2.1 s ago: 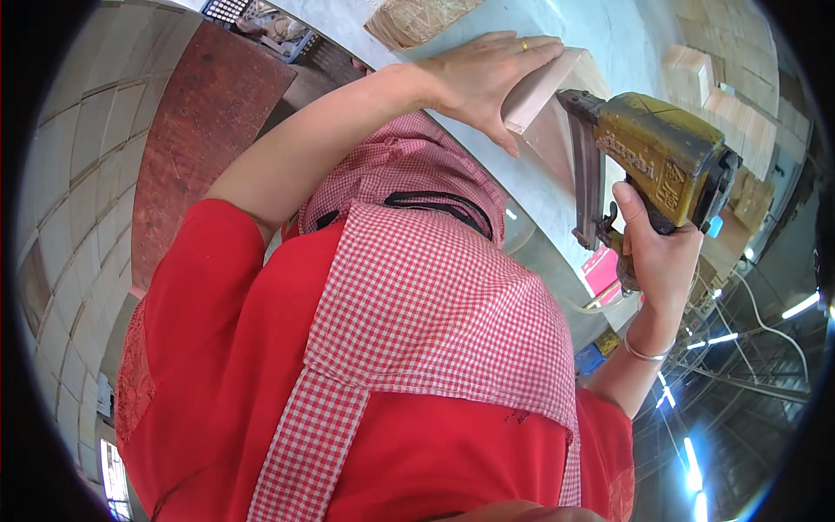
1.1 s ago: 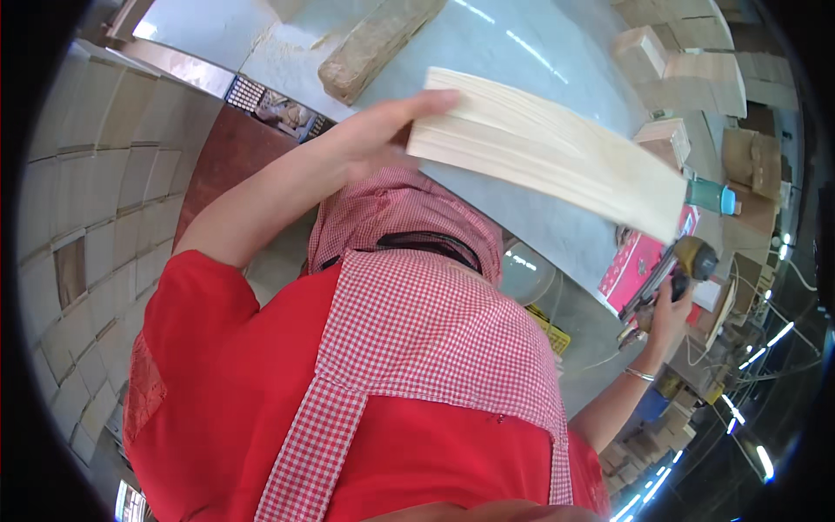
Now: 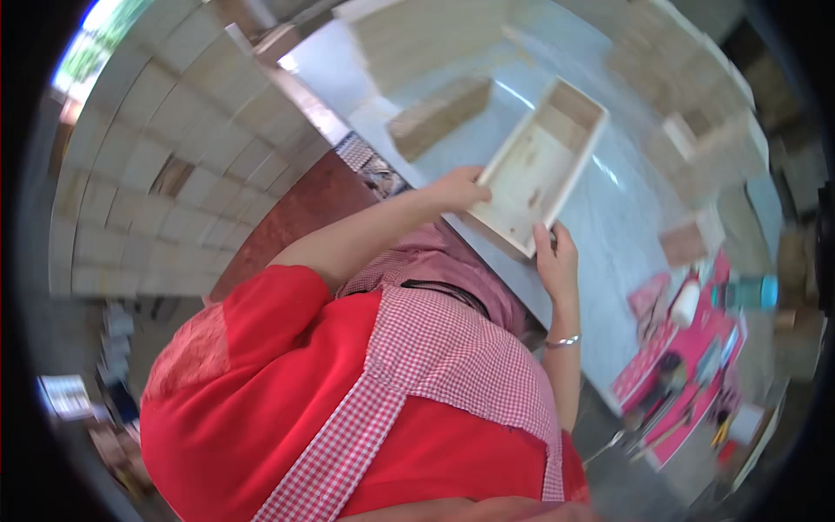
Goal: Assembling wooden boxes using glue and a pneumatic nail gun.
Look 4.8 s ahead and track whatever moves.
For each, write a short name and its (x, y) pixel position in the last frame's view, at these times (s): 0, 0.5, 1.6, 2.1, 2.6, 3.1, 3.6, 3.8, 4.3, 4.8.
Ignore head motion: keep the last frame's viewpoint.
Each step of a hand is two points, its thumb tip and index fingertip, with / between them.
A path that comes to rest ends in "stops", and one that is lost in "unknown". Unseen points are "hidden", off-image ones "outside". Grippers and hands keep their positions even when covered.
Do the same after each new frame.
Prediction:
open rectangular wooden box: (538, 164) outside outside hidden hidden hidden hidden hidden hidden hidden
long wooden plank: hidden hidden hidden hidden hidden outside (436, 7) (503, 92) (471, 148) (466, 151)
small square wooden end piece: hidden hidden hidden hidden (686, 243) (687, 261) (657, 259) (649, 272) (591, 276) (555, 253)
left hand: (492, 198)/(492, 180) (278, 90)/(295, 43) outside outside unknown
right hand: (537, 226)/(541, 221) (471, 199)/(481, 147) (469, 206)/(480, 180) (474, 220)/(485, 194) (661, 233)/(687, 259) (681, 250)/(700, 286) (643, 256)/(666, 255) (636, 260)/(659, 265) (580, 277)/(588, 274) (544, 271)/(577, 247)

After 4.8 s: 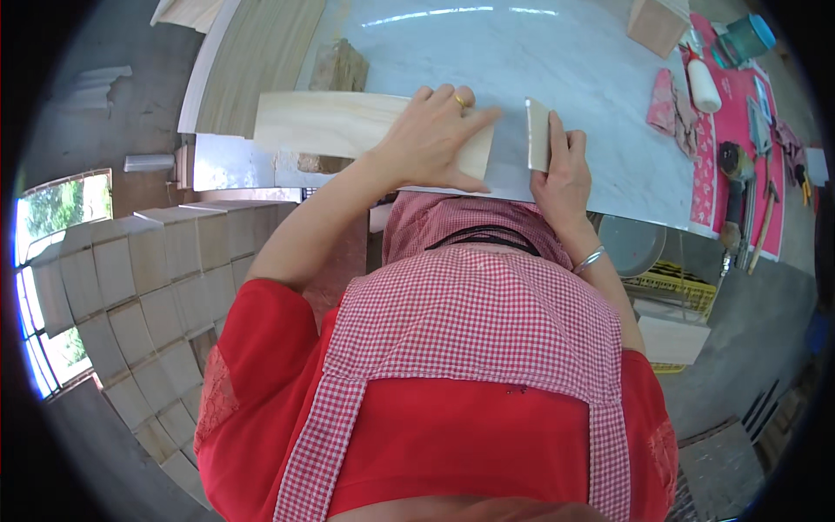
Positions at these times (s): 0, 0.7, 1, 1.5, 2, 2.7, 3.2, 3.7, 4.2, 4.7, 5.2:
yellow and black pneumatic nail gun: (736, 176) (736, 176) (736, 176) (736, 176) (736, 176) (736, 176) (736, 176) (736, 176) (741, 174) (702, 142) (630, 118)
long wooden plank: (372, 128) (395, 109) (396, 109) (398, 114) (401, 111) (405, 110) (403, 114) (406, 112) (404, 105) (409, 104) (424, 100)
small square wooden end piece: (536, 134) (510, 117) (511, 118) (514, 120) (519, 116) (520, 113) (522, 117) (521, 114) (521, 127) (520, 139) (516, 143)
left hand: (472, 186)/(497, 112) (497, 148)/(505, 70) (498, 149)/(504, 72) (499, 151)/(504, 74) (506, 149)/(510, 72) (508, 149)/(507, 71) (503, 153)/(506, 74) (510, 148)/(511, 69) (519, 137)/(515, 63) (514, 139)/(499, 66) (521, 142)/(509, 76)
right hand: (542, 156)/(552, 111) (498, 146)/(518, 96) unknown

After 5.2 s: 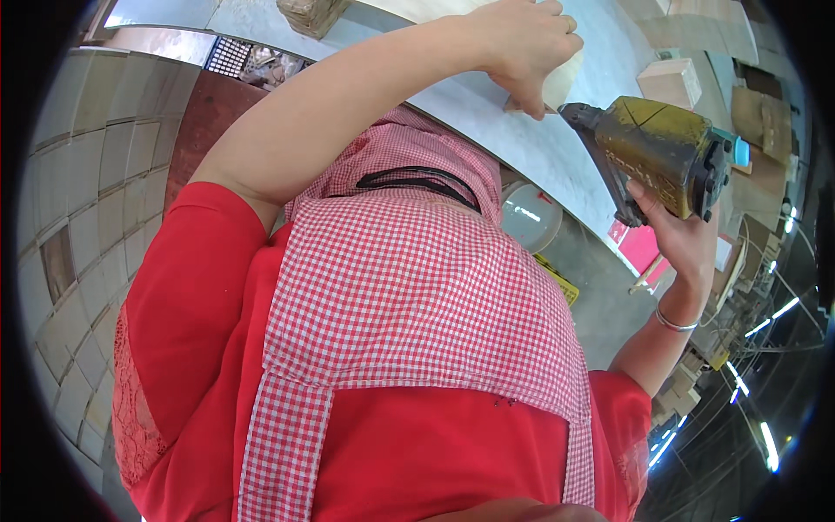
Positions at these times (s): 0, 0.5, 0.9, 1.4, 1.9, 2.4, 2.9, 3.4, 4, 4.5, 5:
yellow and black pneumatic nail gun: (652, 150) (650, 140) (669, 98) (666, 87) (694, 140) (649, 223) (662, 229) stops
long wooden plank: (450, 10) (445, 7) (428, 5) (423, 10) outside outside (504, 54) (483, 57) (473, 43) (524, 46) (521, 48)
small square wooden end piece: (524, 102) (526, 100) (531, 105) (528, 101) (524, 96) (456, 42) outside outside outside hidden hidden
small square wooden end piece: hidden hidden hidden hidden hidden (701, 108) (718, 116) (720, 155) (634, 183) (612, 149) (624, 157)
left hand: (533, 104)/(556, 47) (535, 101)/(554, 46) (532, 104)/(554, 45) (529, 105)/(554, 48) (539, 92)/(556, 25) outside (440, 18)/(439, 14) (484, 146)/(484, 126) (535, 148)/(573, 102) (565, 150)/(613, 105) (563, 150)/(608, 105)
right hand: (631, 191)/(659, 154) (636, 178)/(654, 146) (655, 134)/(666, 113) (652, 122)/(661, 103) (671, 165)/(684, 159) (624, 239)/(643, 233) (645, 81)/(674, 117) (637, 110)/(653, 135) (559, 151)/(572, 148) (532, 126)/(570, 115) (530, 126)/(569, 115)

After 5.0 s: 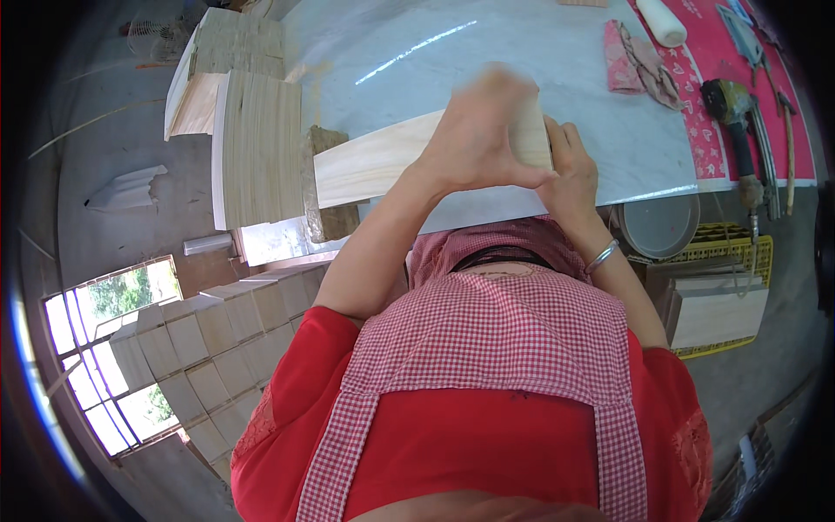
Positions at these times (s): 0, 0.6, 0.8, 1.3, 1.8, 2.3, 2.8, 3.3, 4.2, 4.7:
yellow and black pneumatic nail gun: (732, 116) (732, 116) (732, 116) (732, 116) (732, 116) (732, 116) (732, 116) (724, 114) (698, 110) (645, 130)
small square wooden end piece: (548, 136) (546, 131) (549, 132) (551, 134) (549, 134) (547, 132) (550, 135) (500, 176) (375, 280) (360, 288)
left hand: (540, 170)/(528, 88) (542, 173)/(529, 92) (542, 172)/(527, 90) (540, 177)/(526, 90) (536, 176)/(523, 93) (537, 170)/(524, 92) (540, 168)/(527, 89) (550, 161)/(535, 85) (562, 159)/(536, 94) (556, 154)/(531, 98)
right hand: (531, 160)/(545, 118) (530, 160)/(545, 119) (533, 164)/(547, 108) (558, 129)/(548, 94) (532, 100)/(521, 116) (543, 162)/(525, 103) (550, 192)/(546, 131) (722, 145)/(742, 124) (710, 155)/(718, 124) (669, 172)/(668, 114)

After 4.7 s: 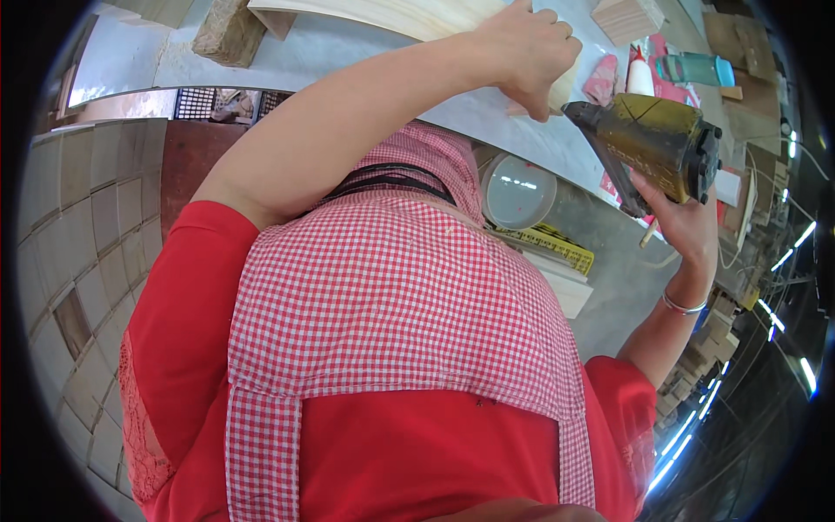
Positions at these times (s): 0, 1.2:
yellow and black pneumatic nail gun: (651, 146) (660, 91)
left hand: (541, 104)/(553, 53) (522, 84)/(531, 20)
right hand: (636, 176)/(652, 145) (650, 117)/(657, 94)

